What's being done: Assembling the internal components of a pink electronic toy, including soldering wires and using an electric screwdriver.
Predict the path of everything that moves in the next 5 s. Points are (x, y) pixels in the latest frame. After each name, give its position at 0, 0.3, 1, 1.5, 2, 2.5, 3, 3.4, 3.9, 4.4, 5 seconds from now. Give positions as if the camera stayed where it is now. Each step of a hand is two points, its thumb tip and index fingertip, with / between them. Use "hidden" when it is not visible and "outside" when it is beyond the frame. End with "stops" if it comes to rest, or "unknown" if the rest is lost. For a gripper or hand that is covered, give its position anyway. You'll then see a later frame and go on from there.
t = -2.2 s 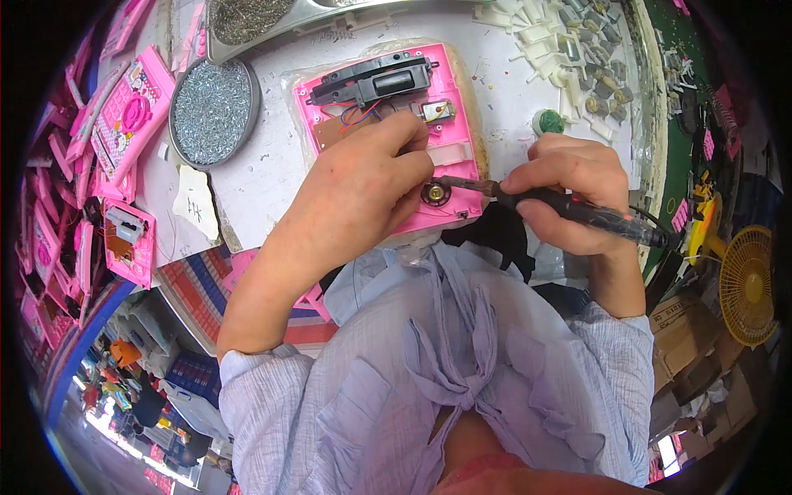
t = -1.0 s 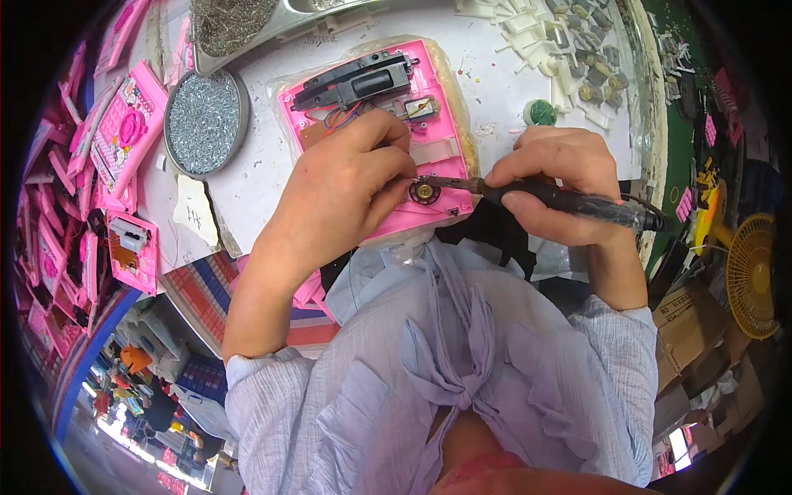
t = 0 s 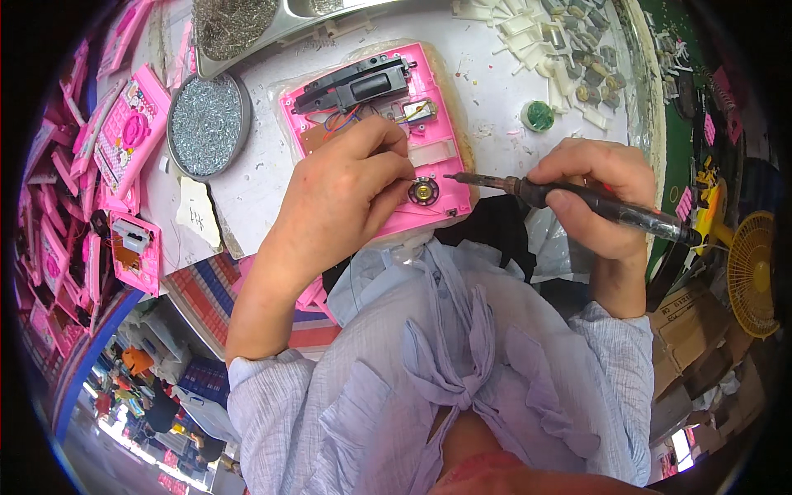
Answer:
black soldering iron: (579, 202) (573, 204) (560, 202) (659, 210) (743, 191) (708, 102) stops
left hand: (397, 188)/(404, 172) (399, 188)/(408, 173) (401, 193)/(404, 180) (401, 187)/(401, 177) (390, 188)/(400, 174) (376, 192)/(386, 171) (391, 131)/(390, 112) (383, 126)/(379, 101) (390, 131)/(393, 108) (380, 113)/(379, 95) (378, 109)/(356, 88)
right hand: (548, 199)/(539, 174) (543, 208)/(529, 177) (506, 196)/(498, 174) (650, 192)/(648, 161) (748, 166)/(747, 164) (467, 203)/(479, 183) (439, 114)/(458, 101) (422, 106)/(454, 102) (442, 106)/(459, 108) (414, 145)/(424, 133) (727, 125)/(729, 121)

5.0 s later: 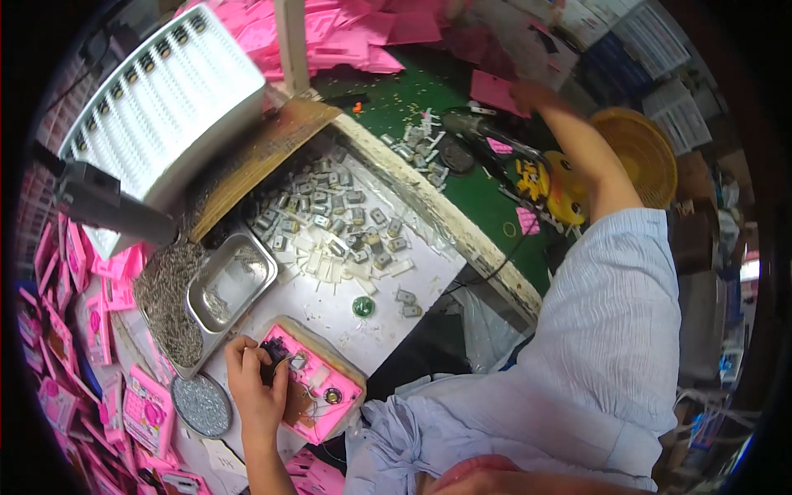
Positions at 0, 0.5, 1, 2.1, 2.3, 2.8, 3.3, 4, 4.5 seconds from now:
pink plastic back cover: (497, 93) (496, 60) (266, 449) (286, 392) (288, 393) stops
left hand: (282, 364)/(263, 362) (290, 375)/(286, 366) (260, 404)/(223, 376) (307, 405)/(243, 388) (309, 405)/(244, 388) (310, 417)/(262, 403) (311, 423)/(282, 404) (209, 403)/(208, 411) (215, 402)/(217, 407)
right hand: (516, 107)/(516, 100) (520, 61)/(518, 54) (330, 362)/(267, 340) (348, 369)/(319, 340) (355, 370)/(325, 342) (353, 376)/(313, 356) (344, 380)/(308, 368) (203, 387)/(198, 381) (214, 336)/(210, 328)

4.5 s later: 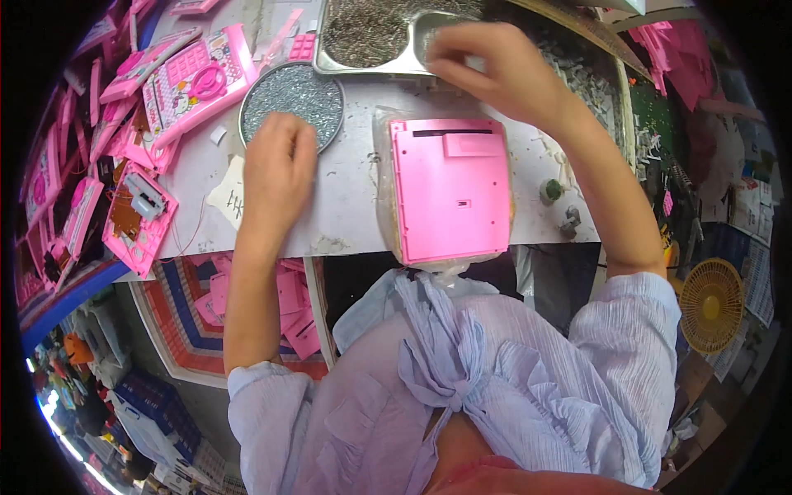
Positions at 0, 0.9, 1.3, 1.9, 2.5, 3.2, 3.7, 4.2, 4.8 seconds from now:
left hand: (315, 130)/(304, 139) (465, 209)/(458, 210) (470, 115)/(462, 110) (348, 83)/(333, 77) (274, 119)/(263, 121) (475, 231)/(479, 224) (356, 175)/(344, 152) (276, 122)/(263, 125) (463, 243)/(456, 228)
right hand: (436, 68)/(434, 58) (482, 218)/(494, 202) (523, 180)/(527, 175) (477, 192)/(482, 174) (483, 191)/(482, 171) (525, 197)/(526, 182) (562, 168)/(564, 153) unknown

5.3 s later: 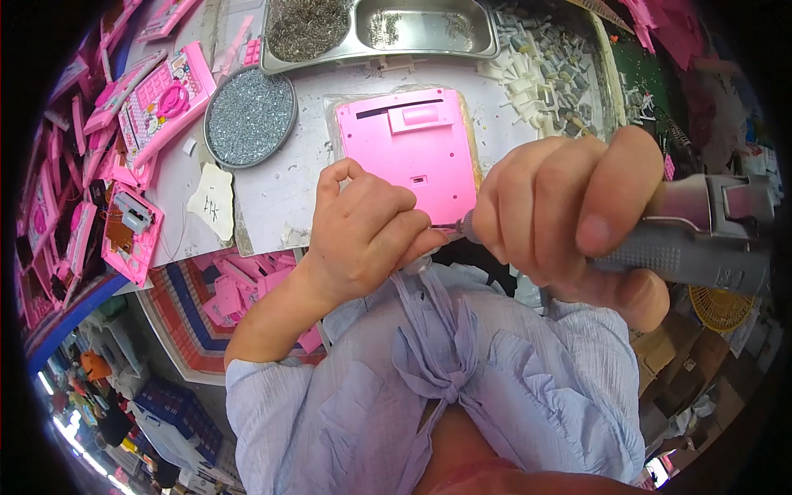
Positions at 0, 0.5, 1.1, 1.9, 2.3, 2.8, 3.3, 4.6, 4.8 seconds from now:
gray electric screwdriver: (662, 239) (671, 242) (674, 231) (673, 240) (669, 243) (668, 241) (668, 273) (638, 204) (610, 178)
left hand: (437, 240)/(421, 219) (441, 253)/(423, 233) (449, 251)/(434, 233) (446, 250)/(433, 231) (438, 267)/(418, 252) (453, 245)/(441, 236) (451, 240)/(425, 238) (425, 215)/(409, 203) (424, 218)/(407, 207)
right hand: (652, 340)/(597, 233) (643, 347)/(575, 239) (655, 300)/(595, 203) (629, 287)/(566, 195) (641, 295)/(584, 203) (651, 309)/(612, 215) (612, 318)/(579, 232) (501, 206)/(524, 196) (499, 184)/(519, 170)

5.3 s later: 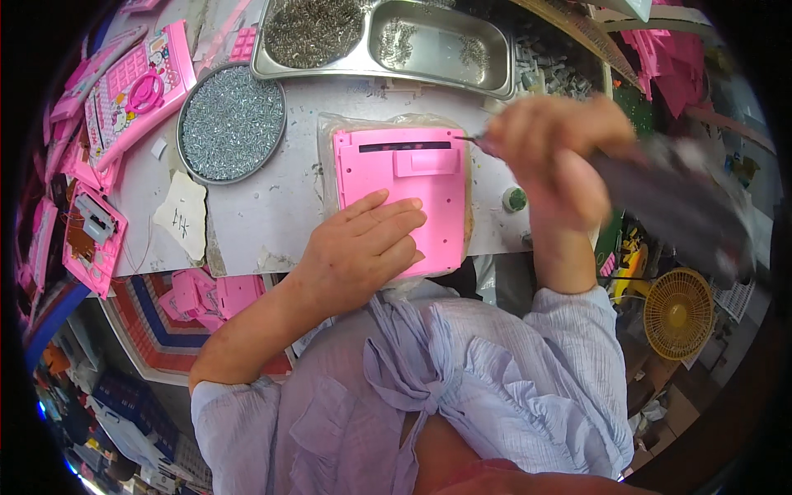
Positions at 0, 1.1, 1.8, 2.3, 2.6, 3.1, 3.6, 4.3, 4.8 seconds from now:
gray electric screwdriver: (643, 196) (467, 130) (537, 68) (467, 67) (501, 143) (528, 377) (514, 412) (474, 333) (424, 430)
left hand: (412, 258)/(397, 249) (332, 216)/(332, 211) (239, 139)/(230, 140) (242, 124)/(230, 136) (257, 146)/(244, 150) (340, 231)/(333, 226) (354, 249)/(340, 245) (319, 253)/(296, 267) (349, 262)/(343, 257)
right hand: (570, 162)/(567, 171) (340, 258)/(338, 208) (358, 92)/(347, 66) (302, 105)/(339, 107) (320, 181)/(366, 164) (488, 410)/(410, 283) (457, 436)/(412, 328) (324, 326)/(354, 289) (384, 434)/(345, 344)

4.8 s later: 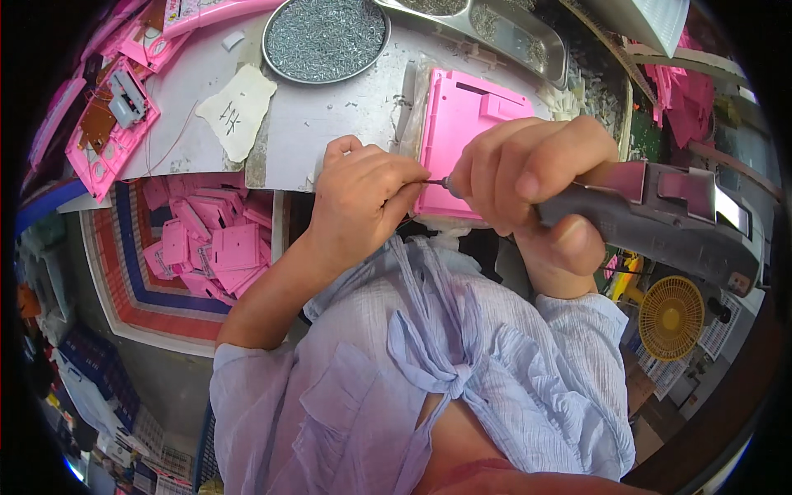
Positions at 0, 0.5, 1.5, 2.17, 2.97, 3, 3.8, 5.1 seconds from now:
gray electric screwdriver: (631, 220) (599, 267) (634, 294) (580, 307) (603, 86) (601, 82) (578, 247) (669, 188)
left hand: (417, 190)/(419, 179) (360, 170)/(398, 134) (429, 237)/(425, 227) (415, 209)/(453, 165) (400, 190)/(448, 174) (398, 187)/(448, 173) (418, 180)/(451, 161) (491, 120)/(495, 97)
right hand: (586, 248)/(529, 173) (499, 273)/(493, 230) (614, 363)/(594, 299) (477, 295)/(481, 258) (491, 77)/(491, 71) (490, 75)/(489, 72) (464, 257)/(463, 225) (611, 159)/(604, 139)

